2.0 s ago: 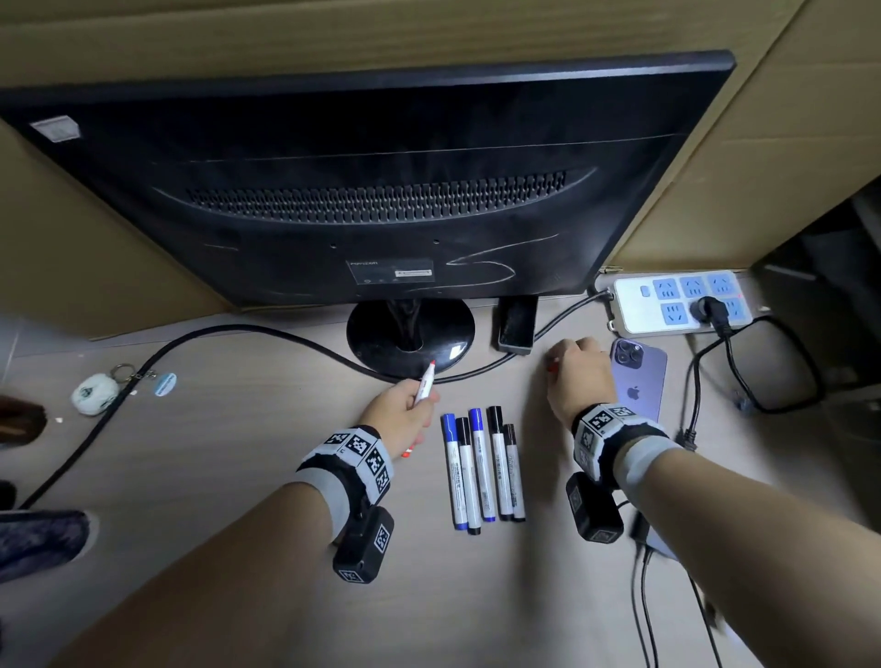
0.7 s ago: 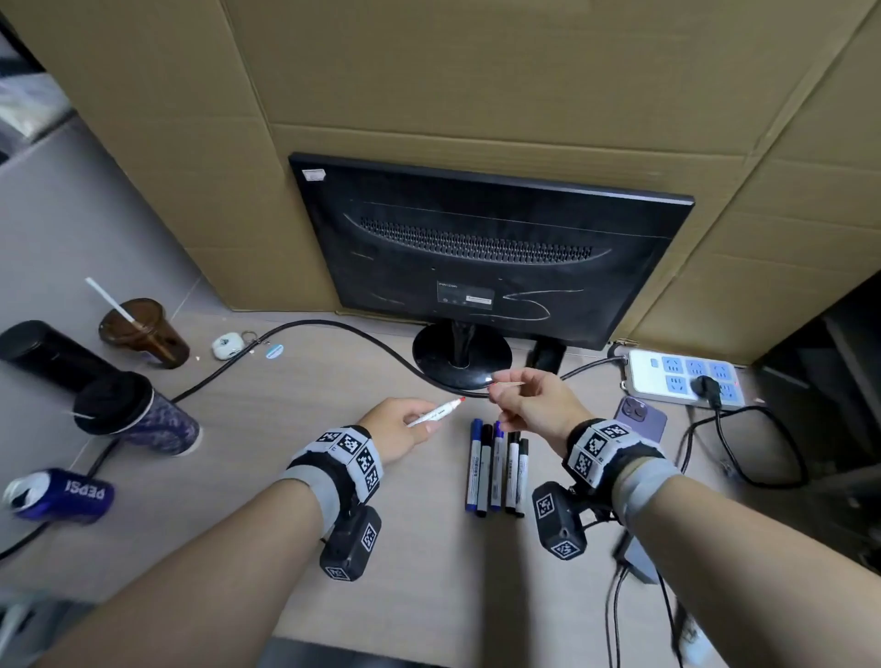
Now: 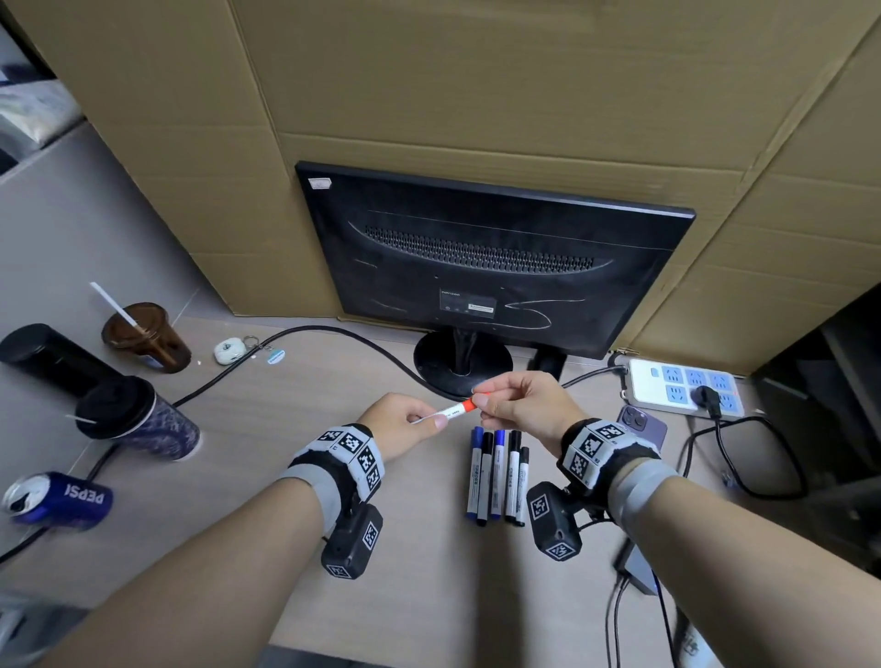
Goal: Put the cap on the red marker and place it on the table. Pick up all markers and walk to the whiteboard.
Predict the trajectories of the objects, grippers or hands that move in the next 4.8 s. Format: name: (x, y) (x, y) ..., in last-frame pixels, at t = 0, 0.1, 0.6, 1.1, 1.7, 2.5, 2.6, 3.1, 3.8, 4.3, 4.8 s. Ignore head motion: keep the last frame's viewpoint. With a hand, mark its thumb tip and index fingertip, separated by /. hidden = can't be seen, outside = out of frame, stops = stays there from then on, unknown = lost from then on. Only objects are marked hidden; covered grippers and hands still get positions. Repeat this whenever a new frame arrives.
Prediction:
red marker: (439, 416) (442, 413) (455, 410) (439, 453) (472, 469) (434, 461) (409, 458) (223, 477) (39, 623) outside hidden
red marker cap: (469, 405) (469, 404) (480, 402) (452, 418) (475, 435) (440, 421) (413, 416) (227, 432) (22, 586) outside hidden
blue-capped marker: (475, 472) (475, 472) (475, 472) (475, 472) (480, 471) (445, 463) (420, 458) (226, 461) (45, 604) outside hidden
black-capped marker: (485, 478) (485, 478) (485, 478) (485, 478) (488, 478) (454, 468) (427, 464) (235, 482) (55, 617) hidden hidden
blue-capped marker: (498, 474) (498, 474) (498, 474) (498, 474) (497, 473) (459, 463) (433, 460) (244, 473) (69, 608) outside hidden
black-capped marker: (512, 475) (512, 475) (512, 475) (512, 475) (505, 471) (466, 463) (443, 456) (292, 457) (84, 604) outside hidden
slim dark-capped marker: (522, 486) (522, 486) (522, 486) (522, 486) (514, 483) (478, 476) (455, 469) (306, 473) (110, 583) outside hidden
left hand: (447, 419)/(445, 428) (445, 414)/(445, 426) (453, 413)/(455, 422) (450, 453)/(438, 460) (476, 474)/(473, 482) (455, 471)/(462, 465) (431, 468)/(440, 463) (262, 467)/(258, 466) (86, 599)/(95, 584) outside unknown
right hand: (478, 404)/(477, 397) (479, 404)/(476, 397) (489, 402)/(486, 398) (527, 449)/(531, 444) (495, 463)/(513, 481) (459, 464)/(464, 462) (438, 459)/(441, 454) (285, 459)/(291, 415) (69, 589)/(84, 549) outside unknown

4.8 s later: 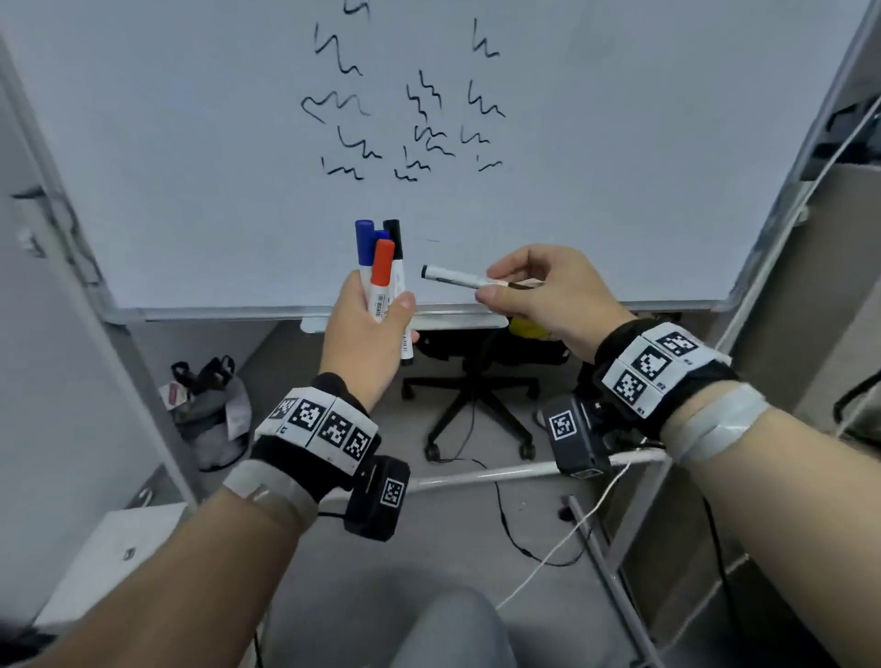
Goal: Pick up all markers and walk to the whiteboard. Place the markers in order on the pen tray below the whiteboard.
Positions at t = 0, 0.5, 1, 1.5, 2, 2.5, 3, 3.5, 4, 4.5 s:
red marker: (379, 300) (249, 343) (270, 342) (267, 339) (264, 327) (266, 333) (269, 333) (280, 340) (245, 328) (269, 336)
red marker cap: (383, 262) (245, 303) (268, 306) (266, 302) (258, 288) (262, 295) (265, 296) (280, 304) (232, 292) (263, 300)
blue-capped marker: (368, 282) (229, 324) (254, 323) (257, 316) (256, 309) (261, 319) (269, 315) (302, 327) (257, 309) (284, 318)
black-capped marker: hidden hidden hidden (279, 331) (279, 323) (281, 330) (285, 329) (293, 336) (255, 323) (278, 331)
blue-capped marker: (384, 292) (249, 334) (273, 334) (280, 328) (277, 313) (278, 323) (291, 328) (336, 322) (357, 303) (354, 310)
black-capped marker: (399, 291) (266, 332) (289, 329) (330, 309) (352, 313) (359, 321) stops
slim dark-capped marker: (476, 281) (354, 317) (349, 316) (349, 316) (349, 316) (349, 316) (349, 316) hidden hidden hidden
left hand: (407, 292)/(398, 286) (273, 330)/(261, 323) (295, 329)/(292, 319) (302, 320)/(303, 315) (301, 308)/(298, 292) (297, 317)/(294, 304) (302, 319)/(311, 310) (319, 327)/(333, 324) (274, 308)/(282, 298) (295, 322)/(302, 312)
right hand: (482, 296)/(493, 284) (350, 312)/(359, 313) (344, 293)/(347, 292) (332, 276)/(345, 269) (366, 316)/(364, 306) (375, 321)/(375, 314) (355, 270)/(354, 256) (353, 290)/(361, 281) (373, 300)/(375, 295) (368, 310)/(366, 307)

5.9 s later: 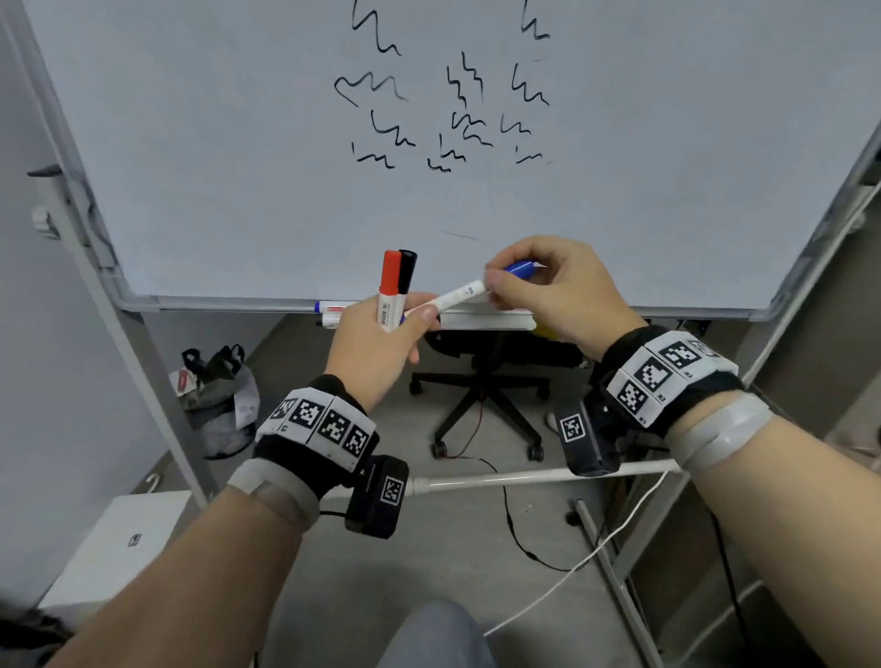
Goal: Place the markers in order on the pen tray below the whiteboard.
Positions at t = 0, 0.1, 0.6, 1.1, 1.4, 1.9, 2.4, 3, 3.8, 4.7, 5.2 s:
red marker: (388, 310) (401, 305) (339, 299) (340, 312) (344, 313) (441, 307) (430, 298) (399, 291) (430, 295) (502, 296) (491, 308)
red marker cap: (391, 271) (403, 265) (336, 263) (341, 276) (345, 278) (456, 277) (442, 263) (404, 254) (442, 265) (546, 297) (533, 308)
blue-capped marker: (471, 289) (490, 298) (508, 308) (487, 311) (486, 311) (495, 310) (495, 310) (495, 310) (495, 310) (495, 310) hidden
black-capped marker: (399, 307) (413, 302) (344, 294) (345, 304) (349, 305) (464, 294) (491, 309) (506, 314) (493, 321) stops
left hand: (426, 303)/(434, 301) (442, 297)/(447, 290) (353, 266)/(364, 292) (354, 277)/(357, 306) (358, 281)/(360, 311) (475, 303)/(472, 326) (464, 299)/(476, 295) (421, 273)/(437, 270) (421, 280)/(426, 290) (380, 286)/(367, 256) (356, 296)/(304, 275)
right hand: (495, 275)/(495, 272) (499, 304)/(498, 293) (520, 307)/(517, 298) (498, 308)/(491, 302) (509, 303)/(493, 302) (479, 269)/(461, 247) (511, 308)/(505, 294) (522, 314)/(520, 310) (528, 295)/(526, 277) (525, 293)/(520, 288) (515, 310)/(511, 301)

